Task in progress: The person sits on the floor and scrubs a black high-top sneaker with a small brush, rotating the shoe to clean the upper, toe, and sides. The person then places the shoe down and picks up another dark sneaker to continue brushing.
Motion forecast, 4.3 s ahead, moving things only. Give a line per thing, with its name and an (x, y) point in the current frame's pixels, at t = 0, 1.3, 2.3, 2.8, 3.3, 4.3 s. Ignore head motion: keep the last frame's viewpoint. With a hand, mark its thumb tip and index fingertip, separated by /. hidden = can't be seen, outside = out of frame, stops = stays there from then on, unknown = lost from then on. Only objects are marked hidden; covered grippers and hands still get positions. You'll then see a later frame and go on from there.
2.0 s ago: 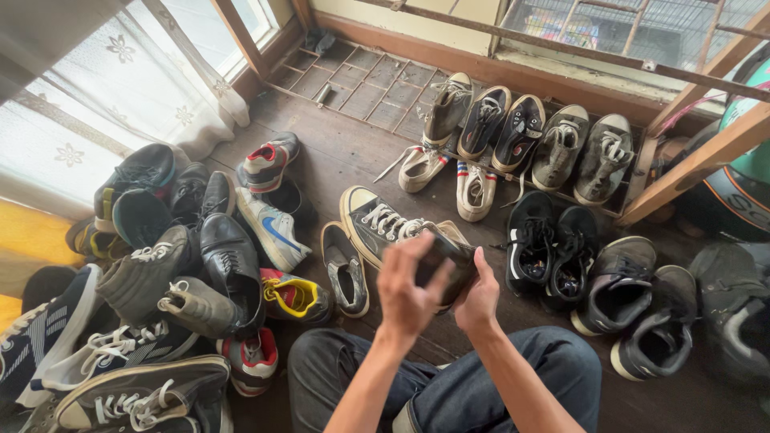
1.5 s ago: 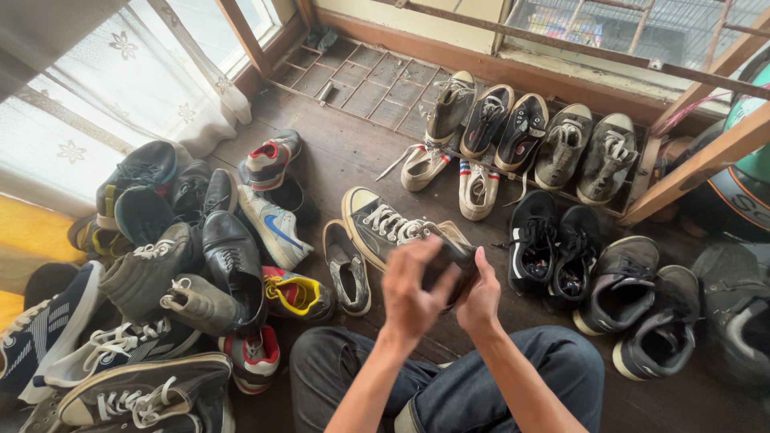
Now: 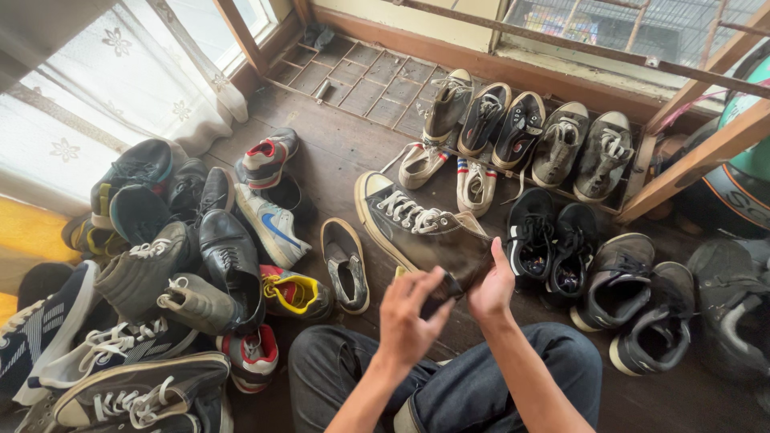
black high-top sneaker with white laces: (426, 235) (428, 234) (421, 237) (407, 242) (398, 243) (401, 240)
small black shoe brush: (440, 292) (404, 257) (448, 292) (448, 284) (443, 274) (445, 274)
left hand: (449, 302)/(438, 269) (416, 259)/(399, 231) (456, 304)/(449, 267) (453, 302)/(454, 263) (451, 287)/(443, 253) (455, 287)/(446, 251)
right hand: (498, 238)/(469, 226) (498, 237)/(471, 223) (490, 240)/(461, 232) (479, 241)/(447, 239) (472, 243)/(444, 243) (479, 240)/(453, 241)

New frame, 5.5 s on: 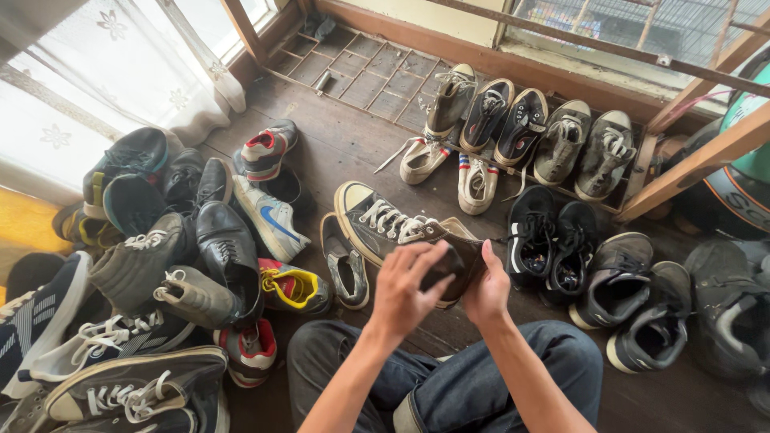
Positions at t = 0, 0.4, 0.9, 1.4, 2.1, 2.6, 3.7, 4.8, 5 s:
black high-top sneaker with white laces: (409, 238) (416, 235) (422, 235) (427, 238) (421, 233) (426, 231) (434, 245) (442, 253) (444, 265)
small black shoe brush: (440, 267) (451, 280) (441, 273) (422, 259) (446, 285) (447, 283) (392, 250) (385, 236) (380, 241)
left hand: (449, 278)/(444, 242) (455, 296)/(454, 257) (448, 284)/(442, 248) (432, 268)/(421, 234) (454, 296)/(449, 260) (452, 295)/(448, 259) (397, 247)/(387, 219) (412, 237)/(407, 237) (407, 241)/(404, 236)
right hand: (489, 243)/(459, 234) (495, 241)/(468, 232) (500, 241)/(471, 229) (499, 242)/(469, 230) (498, 239)/(469, 229) (502, 237)/(474, 226) (501, 240)/(477, 234) (486, 245)/(464, 233) (485, 240)/(461, 237)

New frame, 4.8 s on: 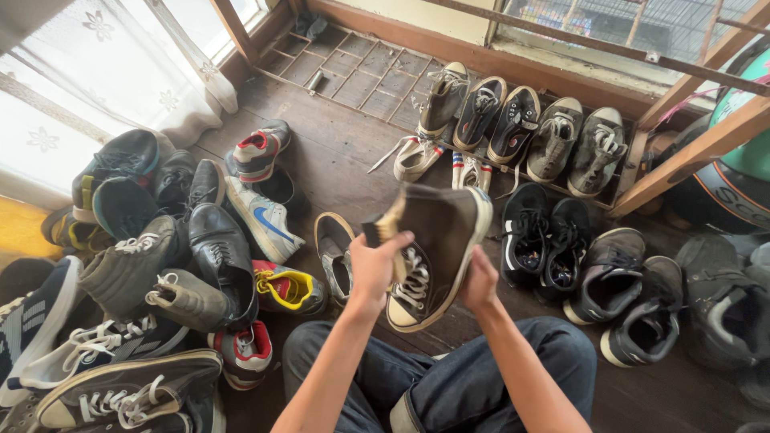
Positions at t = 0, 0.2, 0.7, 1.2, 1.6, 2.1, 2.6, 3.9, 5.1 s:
black high-top sneaker with white laces: (438, 250) (440, 262) (439, 271) (437, 268) (438, 268) (438, 277) (435, 279) (456, 235) (461, 241)
small black shoe brush: (381, 233) (376, 238) (419, 238) (411, 266) (425, 269) (415, 232) (414, 225) (448, 270) (437, 295)
left hand: (408, 234)/(403, 234) (403, 238)/(401, 233) (435, 247)/(408, 216) (424, 276)/(419, 243) (439, 279)/(435, 247) (431, 237)/(411, 209) (429, 225)/(404, 206) (465, 273)/(444, 242) (453, 301)/(437, 267)
right hand: (482, 241)/(460, 230) (481, 236)/(457, 234) (467, 232)/(443, 233) (468, 234)/(443, 238) (467, 232)/(443, 238) (454, 238)/(437, 235) (450, 242)/(434, 230) (497, 239)/(470, 227) (508, 235)/(481, 221)

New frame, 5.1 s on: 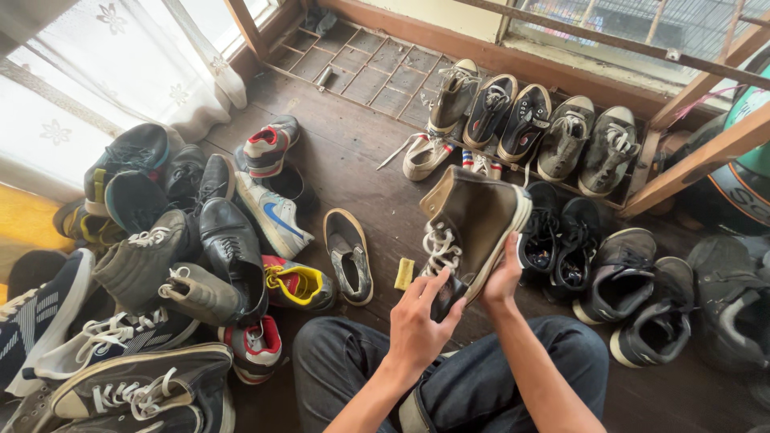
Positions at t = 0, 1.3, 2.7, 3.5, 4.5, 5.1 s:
black high-top sneaker with white laces: (469, 241) (451, 247) (449, 254) (441, 254) (449, 241) (448, 264)
small black shoe brush: (446, 295) (451, 278) (420, 245) (437, 254) (442, 270) (434, 256)
left hand: (463, 301)/(447, 267) (458, 288)/(455, 256) (434, 253)/(426, 222) (452, 256)/(431, 233) (457, 274)/(433, 250) (448, 261)/(430, 234)
right hand: (516, 235)/(490, 220) (490, 239)/(463, 234) (491, 234)/(470, 225) (482, 242)/(466, 239) (487, 236)/(474, 226) (479, 235)/(463, 232)

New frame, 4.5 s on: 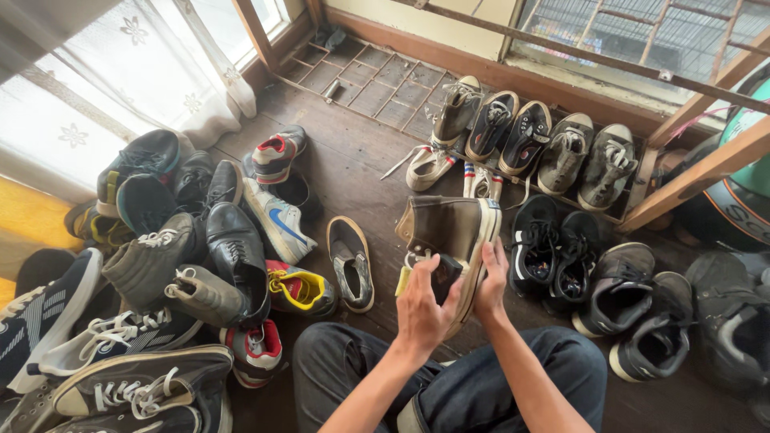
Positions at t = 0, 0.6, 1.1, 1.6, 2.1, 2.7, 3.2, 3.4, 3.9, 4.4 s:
black high-top sneaker with white laces: (452, 250) (451, 272) (453, 282) (452, 287) (445, 286) (447, 289) (447, 290) (448, 289) (444, 287) (455, 265)
small black shoe brush: (445, 277) (437, 262) (434, 276) (414, 252) (400, 247) (403, 248) (415, 247) (418, 255) (418, 237) (452, 287)
left hand: (459, 281)/(437, 257) (451, 269)/(434, 241) (442, 290)/(445, 257) (419, 265)/(415, 232) (408, 259)/(406, 228) (412, 258)/(409, 226) (421, 258)/(418, 226) (428, 266)/(426, 234) (427, 244)/(413, 214) (462, 293)/(450, 264)
right hand: (489, 246)/(477, 237) (481, 245)/(466, 241) (478, 243)/(462, 251) (473, 244)/(452, 252) (466, 247)/(451, 251) (469, 249)/(454, 259) (467, 250)/(451, 257) (468, 250)/(453, 256) (469, 251)/(453, 253) (495, 243)/(476, 249)

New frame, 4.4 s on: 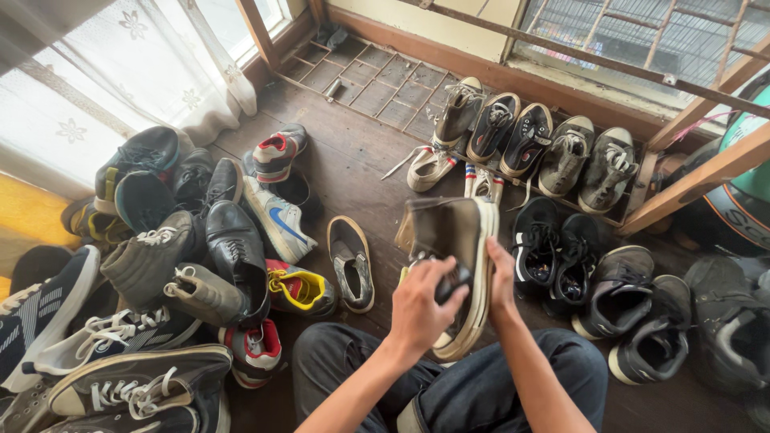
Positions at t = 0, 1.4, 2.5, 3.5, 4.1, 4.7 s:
black high-top sneaker with white laces: (455, 262) (474, 253) (450, 274) (449, 276) (452, 280) (452, 289)
small black shoe brush: (452, 284) (453, 293) (447, 272) (435, 275) (425, 274) (424, 265)
left hand: (463, 290)/(451, 261) (461, 304)/(455, 271) (450, 283)/(451, 251) (438, 289)/(441, 257) (428, 288)/(431, 254) (431, 277)/(433, 243)
right hand: (495, 240)/(476, 246) (516, 229)/(497, 224) (487, 238)/(465, 240) (481, 241)/(466, 249) (481, 244)/(464, 252) (472, 248)/(453, 254)

